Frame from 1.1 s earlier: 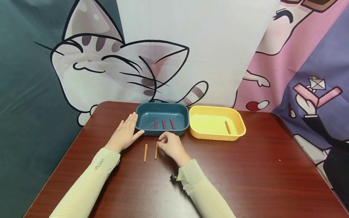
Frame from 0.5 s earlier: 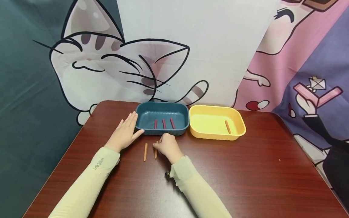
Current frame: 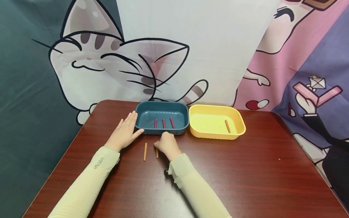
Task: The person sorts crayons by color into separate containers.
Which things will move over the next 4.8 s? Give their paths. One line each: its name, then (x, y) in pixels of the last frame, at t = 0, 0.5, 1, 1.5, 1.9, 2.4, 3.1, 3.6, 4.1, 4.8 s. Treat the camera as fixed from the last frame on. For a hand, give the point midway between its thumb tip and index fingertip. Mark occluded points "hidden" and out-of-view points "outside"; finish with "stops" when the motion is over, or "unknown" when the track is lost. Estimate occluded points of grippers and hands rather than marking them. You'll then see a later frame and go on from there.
orange crayon: (157, 151) (159, 152) (160, 149) (162, 146) (168, 138) (178, 133) (196, 126) (210, 122) (218, 124) hidden
right hand: (157, 146) (157, 146) (157, 144) (159, 139) (165, 131) (175, 125) (195, 117) (210, 116) (217, 118) (219, 124)

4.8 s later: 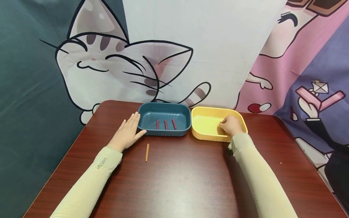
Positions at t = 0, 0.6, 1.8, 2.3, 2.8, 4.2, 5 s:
right hand: (221, 126) (223, 126) (211, 117) (192, 125) (176, 133) (149, 150) (148, 150)

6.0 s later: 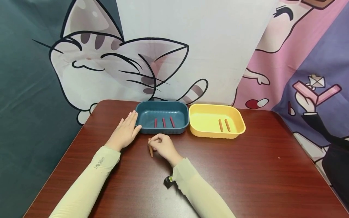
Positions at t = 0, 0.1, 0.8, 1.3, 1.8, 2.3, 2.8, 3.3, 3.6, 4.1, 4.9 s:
orange crayon: (151, 148) (151, 147) (164, 141) (175, 135) (191, 128) (204, 123) (211, 118) (212, 121) (211, 124) stops
right hand: (148, 144) (150, 142) (162, 133) (173, 127) (191, 120) (204, 115) (210, 111) (210, 115) (209, 118) (209, 122) (209, 122)

